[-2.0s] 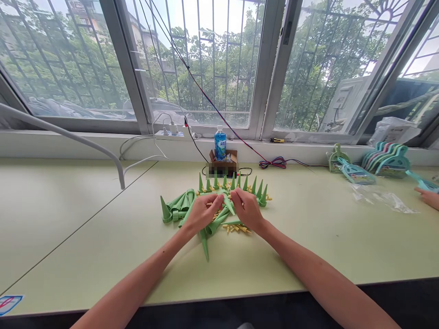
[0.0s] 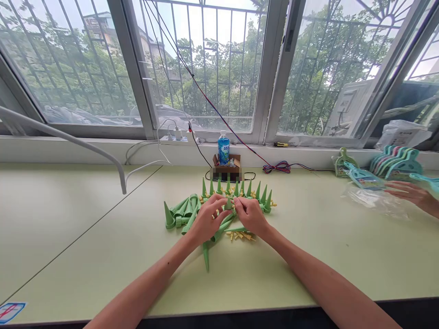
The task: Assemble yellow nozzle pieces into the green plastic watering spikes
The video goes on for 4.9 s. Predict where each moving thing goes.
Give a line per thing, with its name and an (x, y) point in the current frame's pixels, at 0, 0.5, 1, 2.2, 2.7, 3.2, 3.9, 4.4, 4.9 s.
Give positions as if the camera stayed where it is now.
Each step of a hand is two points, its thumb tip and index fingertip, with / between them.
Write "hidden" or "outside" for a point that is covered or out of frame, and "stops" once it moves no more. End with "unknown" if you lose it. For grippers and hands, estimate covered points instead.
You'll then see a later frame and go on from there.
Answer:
left hand: (231, 210)/(232, 207) (227, 202)/(225, 216) (231, 209)/(227, 211) unknown

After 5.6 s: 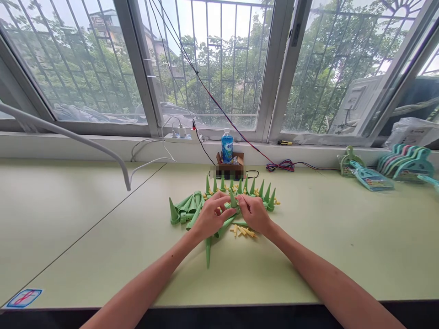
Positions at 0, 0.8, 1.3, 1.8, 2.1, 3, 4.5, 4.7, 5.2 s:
left hand: (236, 209)/(237, 206) (230, 198)/(224, 216) (236, 209)/(232, 209) (235, 208)/(236, 199) (234, 206)/(238, 196) (232, 202)/(230, 214) (234, 202)/(227, 211) (238, 208)/(236, 202) (233, 203)/(232, 202)

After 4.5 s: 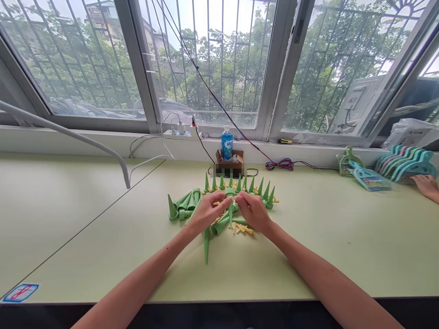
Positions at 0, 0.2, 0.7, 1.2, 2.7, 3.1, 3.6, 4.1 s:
left hand: (232, 200)/(226, 209) (237, 206)/(235, 200) (231, 201)/(231, 200) (230, 195)/(224, 214) (232, 198)/(226, 212) (234, 203)/(227, 207) (234, 206)/(235, 197) (229, 194)/(224, 211)

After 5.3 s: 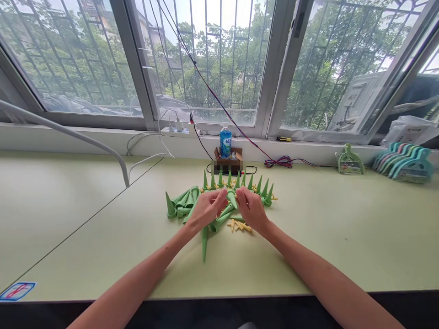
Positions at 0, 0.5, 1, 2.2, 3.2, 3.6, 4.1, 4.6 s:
left hand: (228, 192)/(225, 208) (235, 205)/(230, 198) (233, 202)/(230, 194) (234, 205)/(235, 198) (234, 201)/(229, 211) (235, 205)/(231, 195) (232, 199)/(230, 195) (232, 197)/(224, 209)

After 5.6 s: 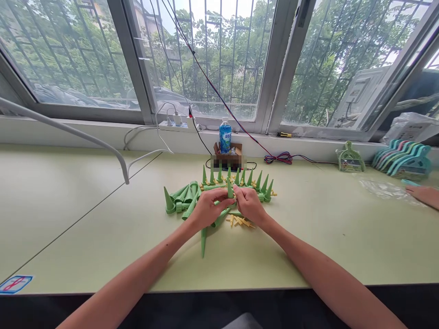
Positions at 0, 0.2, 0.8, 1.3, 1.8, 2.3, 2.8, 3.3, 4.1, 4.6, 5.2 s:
green plastic watering spike: (230, 190) (229, 191) (229, 191) (229, 191) (230, 186) (230, 188) (226, 185) (226, 197) (226, 214) stops
small yellow nozzle piece: (235, 194) (234, 194) (233, 194) (232, 195) (231, 196) (231, 198) (230, 193) (238, 186) (236, 188) (240, 191) (250, 196)
left hand: (235, 200)/(227, 208) (236, 201)/(228, 209) (235, 202)/(223, 209) (235, 200)/(231, 208) (232, 194)/(229, 204) (231, 196)/(229, 206) (229, 193)/(227, 197) (225, 199)/(225, 196) (232, 199)/(229, 199) (226, 189)/(223, 197) (226, 190)/(223, 198)
right hand: (233, 185)/(242, 205) (234, 187)/(243, 204) (233, 189)/(243, 203) (234, 190)/(242, 204) (225, 197)/(240, 205) (224, 200)/(238, 207) (232, 189)/(244, 201) (238, 183)/(246, 198) (236, 185)/(245, 198) (240, 192)/(247, 199) (253, 196)/(253, 200)

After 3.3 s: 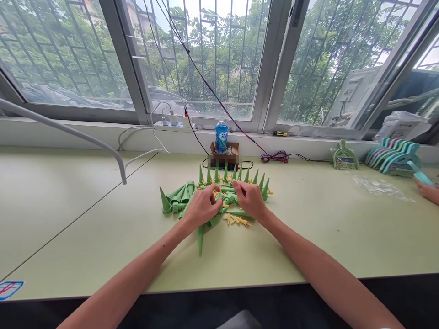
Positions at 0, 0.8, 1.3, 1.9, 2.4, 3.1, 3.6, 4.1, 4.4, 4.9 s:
green plastic watering spike: (222, 196) (223, 214) stops
small yellow nozzle piece: (234, 186) (233, 187) (237, 190) (246, 195) hidden hidden hidden hidden hidden hidden
small yellow nozzle piece: hidden hidden hidden (246, 203) (245, 202) (237, 194) (228, 195) (226, 193) (226, 191) (224, 188)
left hand: (221, 198)/(221, 195) (229, 199)/(225, 199) (223, 188)/(219, 196) (223, 190)/(220, 197) (223, 190)/(219, 199) (223, 190)/(217, 202) (227, 194)/(222, 205) (225, 192)/(224, 198) (224, 191)/(224, 195) (223, 188)/(223, 194)
right hand: (234, 183)/(243, 197) (232, 184)/(242, 198) (236, 191)/(243, 198) (250, 195)/(250, 199) (249, 203)/(255, 207) (238, 194)/(241, 197) (228, 198)/(229, 199) (228, 197)/(229, 199) (228, 194)/(228, 192) (228, 191)/(225, 191)

